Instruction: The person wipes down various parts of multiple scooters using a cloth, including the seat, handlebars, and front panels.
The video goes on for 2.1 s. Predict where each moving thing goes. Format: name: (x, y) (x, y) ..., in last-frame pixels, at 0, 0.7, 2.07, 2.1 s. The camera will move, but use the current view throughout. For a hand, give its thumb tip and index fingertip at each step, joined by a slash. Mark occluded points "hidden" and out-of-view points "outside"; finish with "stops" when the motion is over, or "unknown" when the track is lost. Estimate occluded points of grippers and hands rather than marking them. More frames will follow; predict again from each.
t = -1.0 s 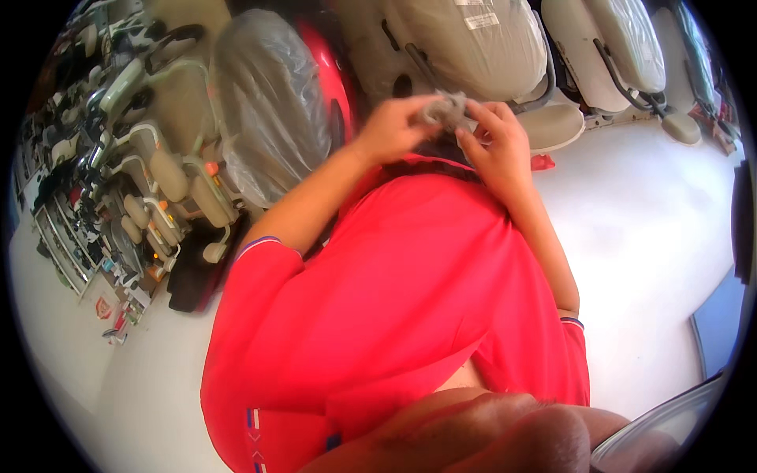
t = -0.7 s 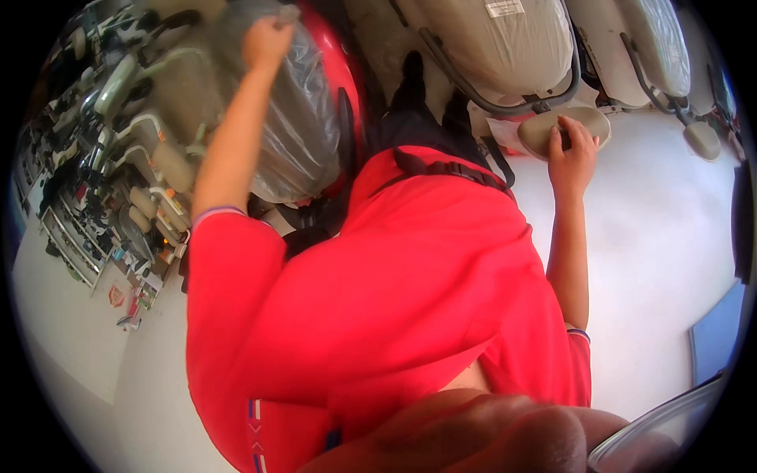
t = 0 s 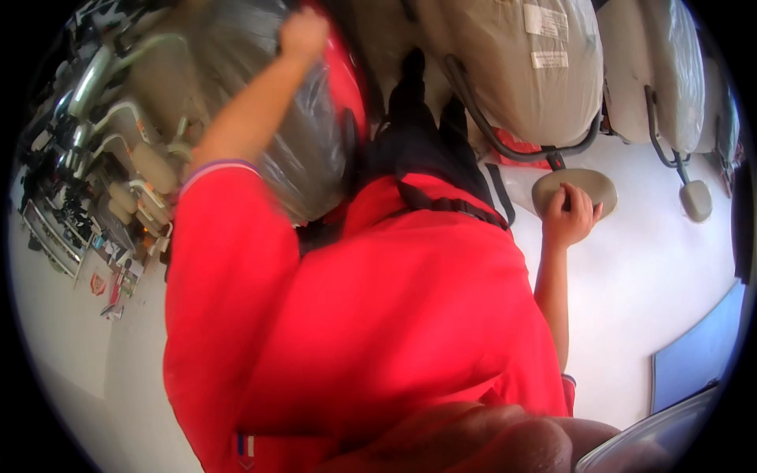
small gray cloth: (299, 15) (339, 168) (286, 143) (280, 144)
left hand: (313, 32)/(309, 31) (336, 175)/(336, 171) (284, 154)/(276, 150) (278, 157)/(271, 153)
right hand: (565, 189)/(564, 185) (556, 183)/(554, 180) (561, 167)/(560, 162) (562, 167)/(561, 162)

